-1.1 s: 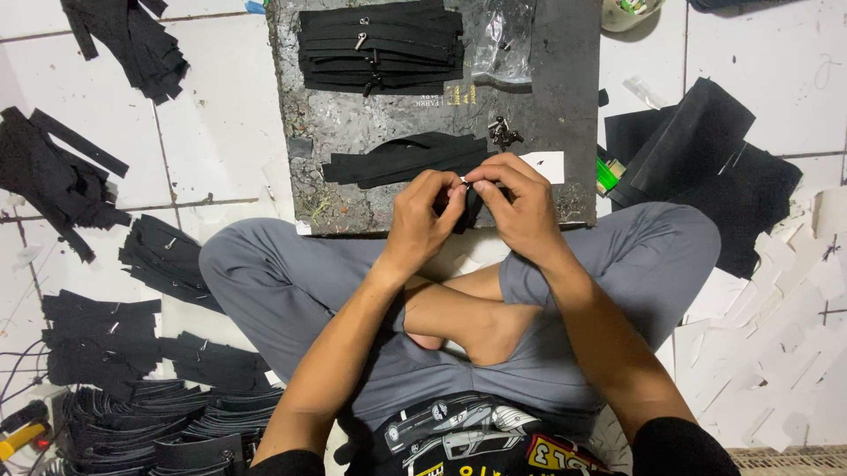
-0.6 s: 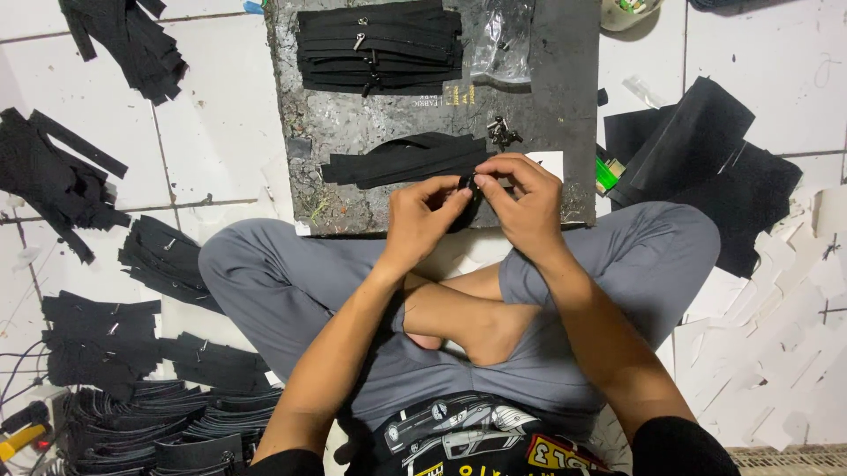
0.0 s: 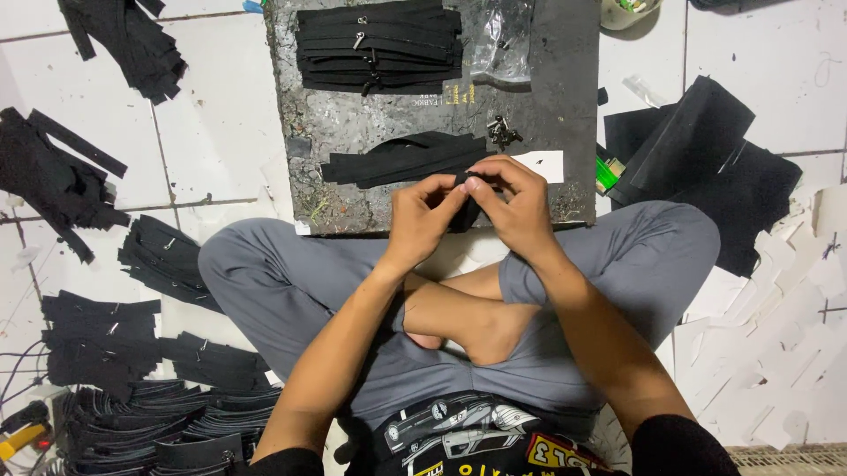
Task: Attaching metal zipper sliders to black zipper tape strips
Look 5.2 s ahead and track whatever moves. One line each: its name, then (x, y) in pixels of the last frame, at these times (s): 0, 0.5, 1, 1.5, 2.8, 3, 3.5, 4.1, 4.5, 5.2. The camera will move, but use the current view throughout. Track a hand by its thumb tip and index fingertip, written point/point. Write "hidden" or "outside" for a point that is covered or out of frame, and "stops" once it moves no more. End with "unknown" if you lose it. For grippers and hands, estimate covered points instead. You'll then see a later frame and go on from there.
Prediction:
black zipper tape strip: (464, 205) (464, 205) (465, 208) (464, 205) (465, 208) (466, 210) (465, 204) (467, 198) (454, 203) (441, 189)
metal zipper slider: (464, 182) (466, 181) (466, 181) (463, 173) hidden hidden (463, 167) (467, 181) (457, 185) (441, 192)
left hand: (463, 192)/(466, 187) (462, 191)/(464, 188) (466, 196)/(466, 194) (461, 186)/(461, 182) (462, 188)/(464, 184) (463, 187)/(463, 184) (461, 185)/(462, 180) (445, 173)/(450, 162) (447, 172)/(452, 175) (408, 150)/(415, 153)
right hand: (470, 181)/(470, 176) (470, 186)/(466, 170) (471, 185)/(470, 178) (474, 183)/(473, 176) (464, 177)/(465, 174) (466, 178)/(467, 173) (473, 174)/(469, 174) (474, 177)/(472, 183) (457, 187)/(460, 187) (456, 197)/(450, 166)

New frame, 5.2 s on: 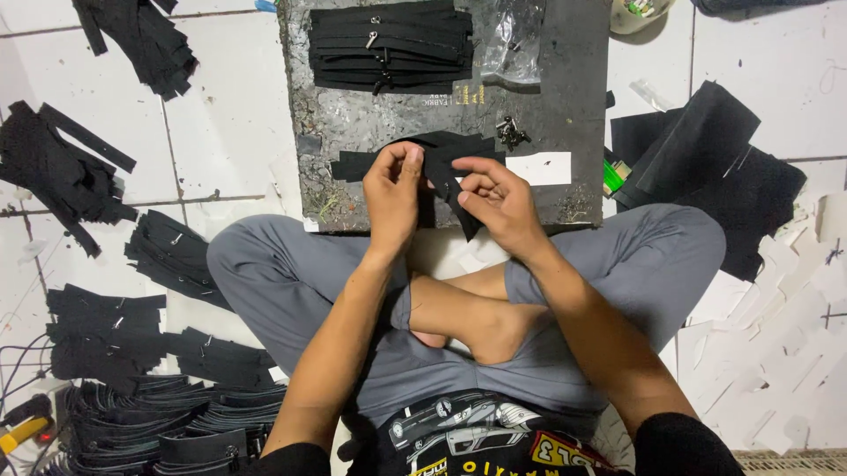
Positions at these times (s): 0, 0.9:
right hand: (462, 197)/(457, 167) (461, 194)/(465, 193)

